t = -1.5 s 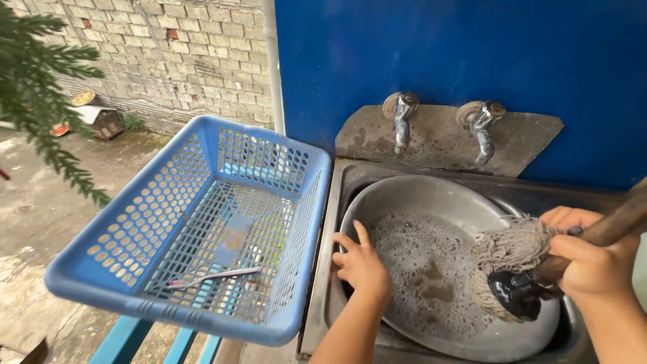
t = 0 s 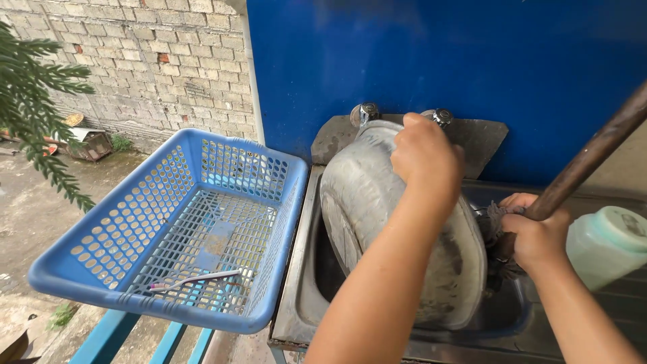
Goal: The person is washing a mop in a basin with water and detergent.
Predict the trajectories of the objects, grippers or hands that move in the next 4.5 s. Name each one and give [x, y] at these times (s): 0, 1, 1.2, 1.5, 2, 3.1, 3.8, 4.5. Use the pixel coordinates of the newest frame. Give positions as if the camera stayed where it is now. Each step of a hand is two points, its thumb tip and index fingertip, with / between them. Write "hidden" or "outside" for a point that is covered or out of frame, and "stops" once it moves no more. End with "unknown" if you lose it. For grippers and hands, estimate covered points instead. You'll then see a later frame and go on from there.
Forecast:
string mop with wooden handle: [536, 214] [442, 234] [436, 240] [427, 258] [421, 267] [419, 248] stops
round metal basin: [389, 227] [402, 253] [410, 255] stops
pale green detergent jar: [604, 251] [604, 251] [604, 251] [604, 251] [604, 251] [604, 251] [576, 264] [562, 265]
mint green jar lid: [625, 226] [625, 226] [625, 226] [625, 226] [625, 226] [625, 226] [614, 236] [583, 230]
left hand: [443, 150]/[411, 134] [321, 232]/[316, 229] [327, 248]/[328, 246] [333, 246]/[334, 243] [368, 143]/[348, 109] [364, 121]/[360, 130] [392, 210]/[391, 209] [388, 246]/[385, 249]
right hand: [508, 220]/[510, 213] [460, 225]/[456, 215] [456, 236]/[451, 228] [438, 250]/[436, 247] [423, 266]/[422, 257] [470, 266]/[467, 254] [559, 240]/[601, 230] [556, 240]/[603, 225]

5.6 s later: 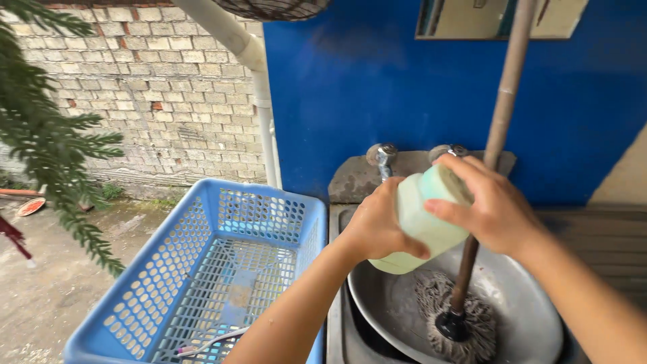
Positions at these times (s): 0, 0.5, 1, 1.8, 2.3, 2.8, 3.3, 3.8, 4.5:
pale green detergent jar: [417, 222] [361, 200] [367, 169] [357, 182] [395, 233] [404, 241] [405, 241] [381, 225] [395, 221]
mint green jar lid: [448, 188] [430, 209] [400, 216] [406, 209] [415, 194] [411, 194] [413, 196] [423, 190] [405, 194]
left hand: [426, 255]/[405, 181] [359, 234]/[352, 170] [366, 186]/[391, 157] [360, 211]/[342, 157] [389, 263]/[376, 201] [402, 268]/[391, 209] [402, 268]/[391, 211] [385, 251]/[360, 197] [398, 241]/[390, 188]
right hand: [431, 203]/[444, 160] [437, 208]/[442, 179] [400, 220]/[416, 194] [410, 224]/[426, 192] [419, 220]/[420, 165] [421, 229]/[398, 171] [421, 223]/[403, 170] [413, 215]/[412, 167] [403, 211]/[393, 179]

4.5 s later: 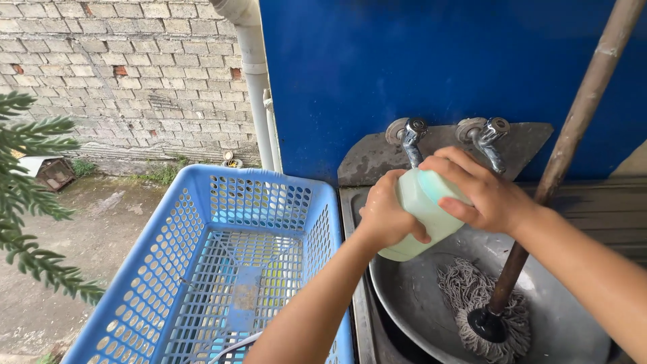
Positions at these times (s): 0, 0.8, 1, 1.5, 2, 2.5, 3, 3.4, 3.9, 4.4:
string mop with wooden handle: [503, 288] [503, 288] [503, 288] [503, 288] [503, 288] [503, 288] [503, 288] [469, 241] [472, 292] [520, 286]
pale green detergent jar: [420, 215] [520, 208] [598, 212] [618, 249] [598, 253] stops
mint green jar lid: [445, 190] [541, 148] [628, 155] outside hidden hidden hidden outside stops
left hand: [425, 241]/[411, 176] [516, 225]/[510, 159] [480, 205]/[476, 177] [386, 277]/[382, 262] [421, 330]/[401, 276] [418, 307]/[410, 265] [411, 330]/[406, 301] [416, 334]/[413, 293] [424, 325]/[410, 311] [442, 341]/[430, 267]
right hand: [437, 209]/[423, 168] [525, 217]/[557, 130] [596, 214]/outside [601, 239]/outside [553, 237]/[573, 220] [513, 245]/[520, 231] [499, 232]/[504, 216] [518, 212]/[472, 211] [449, 249]/[454, 267] [495, 201]/[513, 236]

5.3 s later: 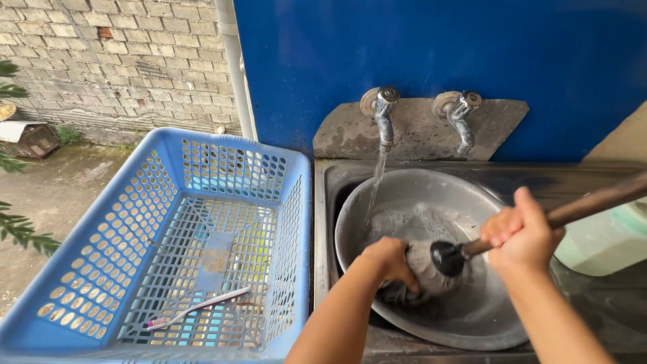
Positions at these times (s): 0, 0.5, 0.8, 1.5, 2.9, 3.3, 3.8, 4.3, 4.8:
string mop with wooden handle: [470, 250] [498, 172] [474, 230] [431, 248] [446, 280] [435, 257] [431, 232] [433, 244] [448, 281]
left hand: [411, 294]/[403, 258] [424, 211]/[410, 169] [410, 260]/[396, 220] [415, 282]/[414, 221] [424, 310]/[408, 262] [428, 290]/[400, 239] [406, 240]/[403, 200] [400, 247]/[409, 220] [405, 287]/[403, 268]
right hand: [525, 191]/[524, 228] [595, 99]/[587, 151] [522, 180]/[529, 219] [432, 206]/[437, 226] [450, 237]/[458, 260] [449, 212]/[455, 232] [441, 191]/[444, 210] [445, 207]/[450, 227] [457, 242]/[468, 265]

